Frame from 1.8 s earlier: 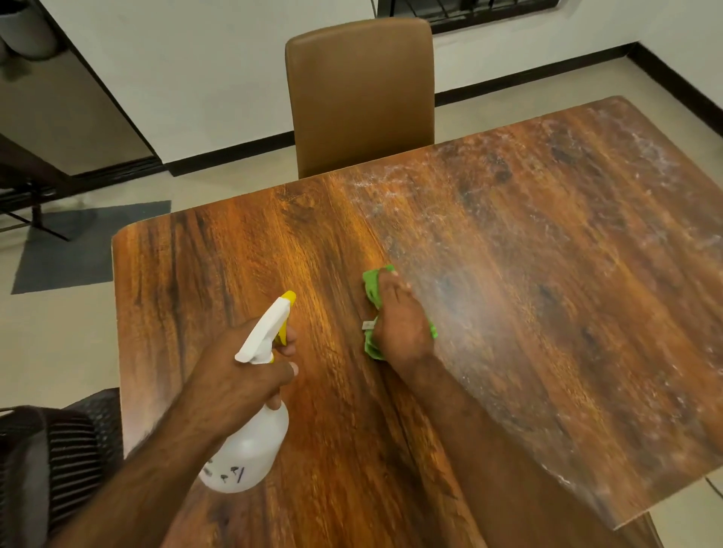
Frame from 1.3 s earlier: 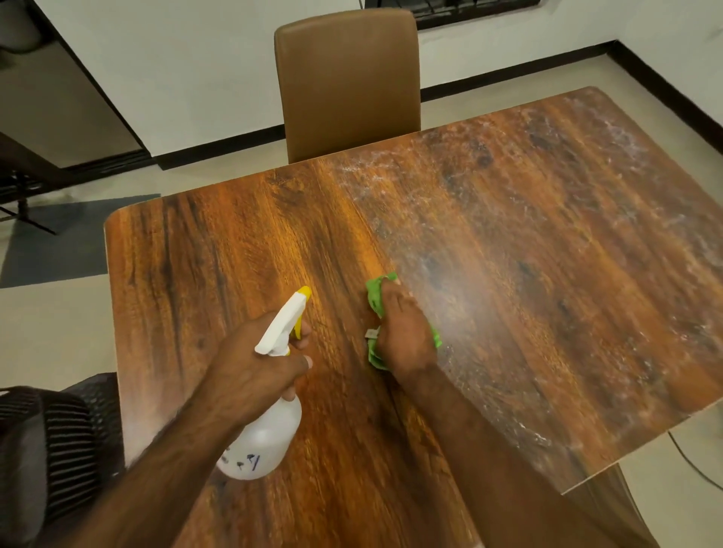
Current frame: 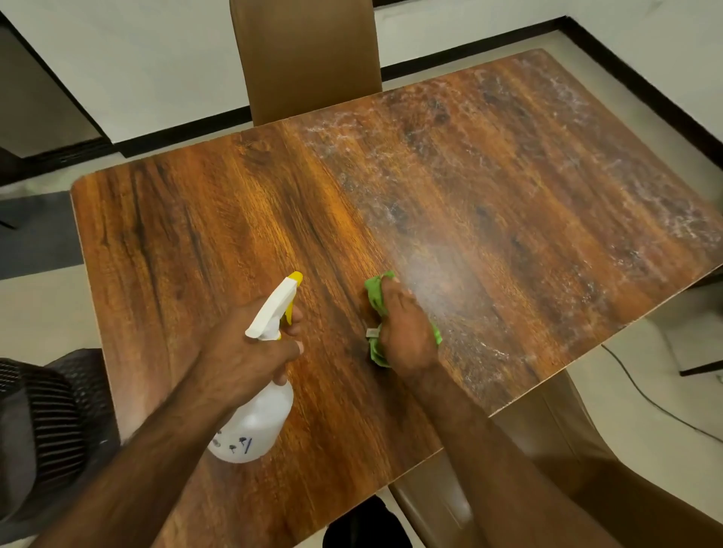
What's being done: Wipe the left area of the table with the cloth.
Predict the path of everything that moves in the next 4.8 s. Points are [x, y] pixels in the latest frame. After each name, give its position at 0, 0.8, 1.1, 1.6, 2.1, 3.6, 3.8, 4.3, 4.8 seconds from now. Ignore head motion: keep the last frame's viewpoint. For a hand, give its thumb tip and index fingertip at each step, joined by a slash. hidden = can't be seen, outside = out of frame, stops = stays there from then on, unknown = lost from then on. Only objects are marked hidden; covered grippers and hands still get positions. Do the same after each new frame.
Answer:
white spray bottle with yellow nozzle: [262, 398] [304, 454] [324, 490] [339, 523] [370, 544] [417, 486] [417, 478] [397, 459] [373, 446]
green cloth: [390, 320] [411, 361] [388, 424] [405, 438] [461, 426] [540, 407] [513, 402] [467, 407] [475, 368]
left hand: [295, 344]/[300, 324] [330, 392]/[333, 369] [345, 419]/[345, 396] [358, 446]/[360, 424] [390, 473]/[395, 450] [434, 423]/[438, 404] [436, 423]/[438, 398] [422, 403]/[425, 382] [398, 393]/[406, 371]
right hand: [393, 325]/[393, 276] [403, 364]/[401, 317] [384, 428]/[368, 384] [404, 442]/[386, 396] [461, 432]/[448, 380] [546, 405]/[550, 359] [510, 402]/[508, 349] [464, 416]/[453, 359] [475, 366]/[462, 321]

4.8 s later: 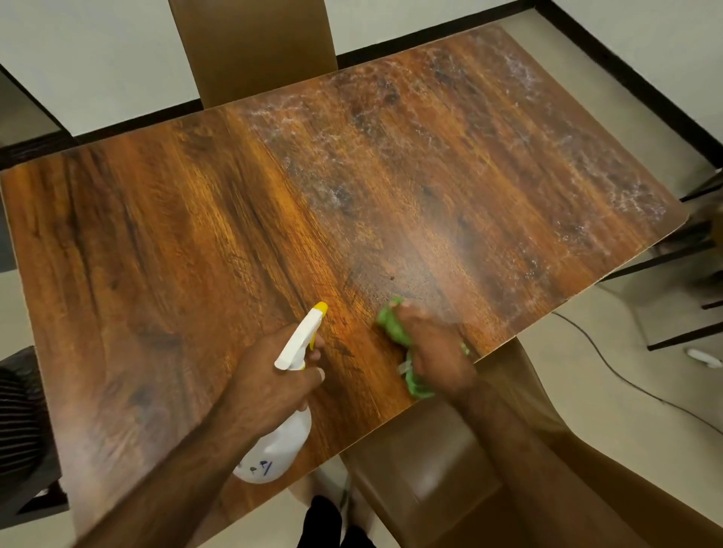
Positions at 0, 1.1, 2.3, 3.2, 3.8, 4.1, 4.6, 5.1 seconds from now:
white spray bottle with yellow nozzle: [286, 423] [282, 355] [254, 322] [238, 305] [240, 294] [238, 281] [235, 280] [223, 270]
green cloth: [413, 346] [394, 304] [365, 270] [344, 233] [317, 228] [313, 205] [325, 206] [296, 220]
left hand: [317, 371]/[324, 349] [307, 313]/[312, 292] [276, 280]/[279, 261] [260, 267]/[262, 247] [258, 257]/[259, 238] [258, 247]/[259, 229] [253, 246]/[254, 226] [241, 237]/[242, 216]
right hand: [415, 344]/[400, 299] [395, 307]/[385, 263] [363, 273]/[362, 225] [347, 230]/[334, 192] [316, 239]/[297, 192] [313, 206]/[299, 165] [325, 209]/[318, 162] [299, 227]/[281, 178]

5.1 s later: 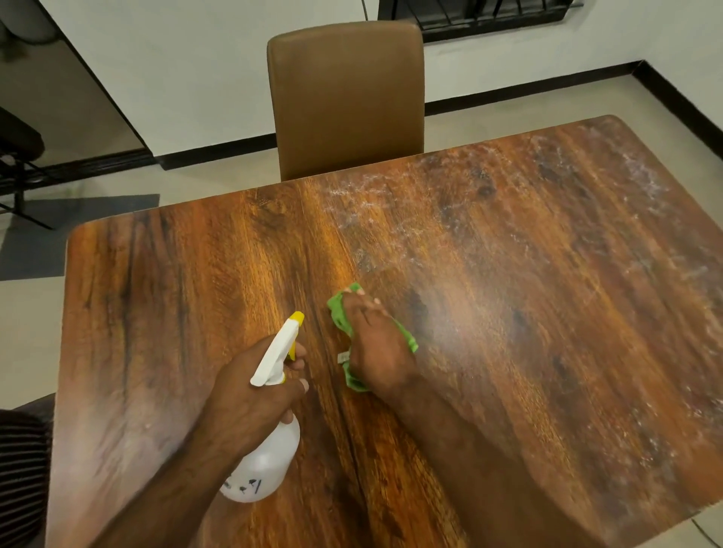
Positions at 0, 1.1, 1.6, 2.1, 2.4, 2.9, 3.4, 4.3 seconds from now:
white spray bottle with yellow nozzle: [273, 436] [263, 366] [251, 374] [261, 331] [253, 311] [246, 294] [244, 300] [254, 321]
green cloth: [361, 337] [359, 259] [358, 258] [325, 248] [327, 233] [317, 215] [330, 211] [367, 235]
left hand: [301, 385]/[306, 359] [291, 320]/[293, 301] [279, 325]/[280, 305] [286, 283]/[288, 267] [277, 267]/[278, 250] [268, 247]/[263, 241] [273, 256]/[262, 248] [280, 277]/[271, 273]
right hand: [363, 342]/[353, 287] [355, 261]/[352, 210] [353, 261]/[356, 210] [323, 252]/[315, 205] [318, 235]/[319, 188] [314, 218]/[307, 172] [322, 213]/[328, 166] [360, 238]/[369, 192]

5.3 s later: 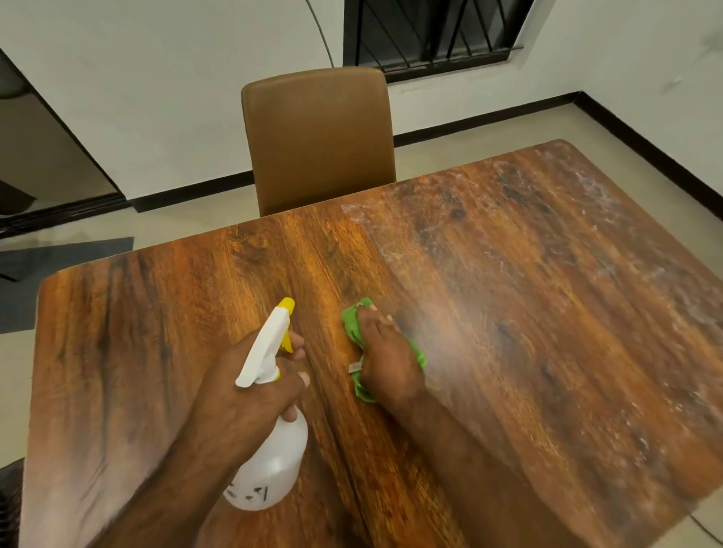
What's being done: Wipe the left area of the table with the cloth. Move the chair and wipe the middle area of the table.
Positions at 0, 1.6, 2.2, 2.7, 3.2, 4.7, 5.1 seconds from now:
white spray bottle with yellow nozzle: [275, 434] outside outside outside outside hidden hidden
green cloth: [373, 349] hidden [501, 538] outside outside hidden hidden
left hand: [300, 375]/[304, 350] outside outside outside outside unknown

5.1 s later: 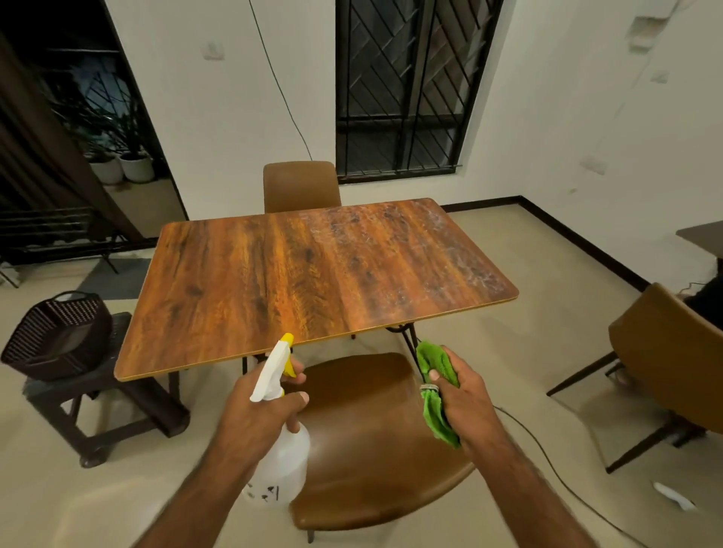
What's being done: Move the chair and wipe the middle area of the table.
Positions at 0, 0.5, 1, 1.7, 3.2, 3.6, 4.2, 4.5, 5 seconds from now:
white spray bottle with yellow nozzle: [281, 441] [337, 375] [394, 354] [381, 362] [360, 360] [352, 351] [350, 345] [356, 345] [353, 335]
green cloth: [437, 392] [457, 347] [483, 323] [440, 312] [353, 319] [358, 317] [376, 331] [389, 329] [370, 313]
left hand: [303, 404]/[302, 391] [348, 345]/[346, 327] [398, 326]/[387, 312] [385, 340]/[375, 331] [359, 341]/[353, 330] [351, 332]/[344, 321] [348, 327]/[342, 314] [356, 326]/[348, 316] [353, 317]/[345, 308]
right hand: [432, 374]/[434, 346] [450, 333]/[449, 311] [475, 312]/[470, 295] [434, 303]/[432, 290] [355, 323]/[337, 299] [359, 326]/[346, 296] [378, 338]/[360, 311] [391, 335]/[373, 309] [371, 320]/[360, 290]

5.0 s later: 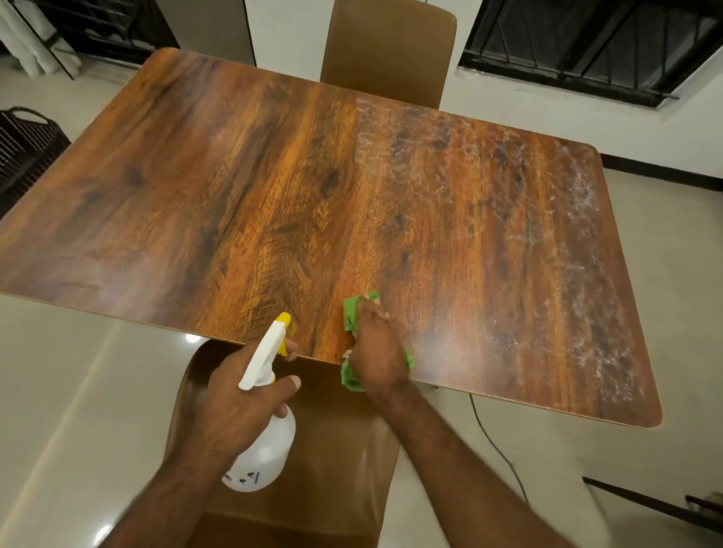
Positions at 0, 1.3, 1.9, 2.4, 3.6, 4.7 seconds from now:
white spray bottle with yellow nozzle: [268, 427] [295, 324] [318, 314] [321, 307] [329, 264] [357, 257]
green cloth: [365, 341] [346, 306] [372, 260] [361, 256] [367, 221] [367, 252]
left hand: [295, 378]/[290, 352] [310, 287]/[305, 267] [336, 272]/[316, 264] [333, 273]/[323, 257] [347, 224]/[318, 205] [366, 220]/[347, 196]
right hand: [361, 352]/[368, 293] [338, 318]/[338, 265] [367, 267]/[372, 217] [356, 262]/[348, 213] [369, 228]/[355, 184] [364, 257]/[348, 213]

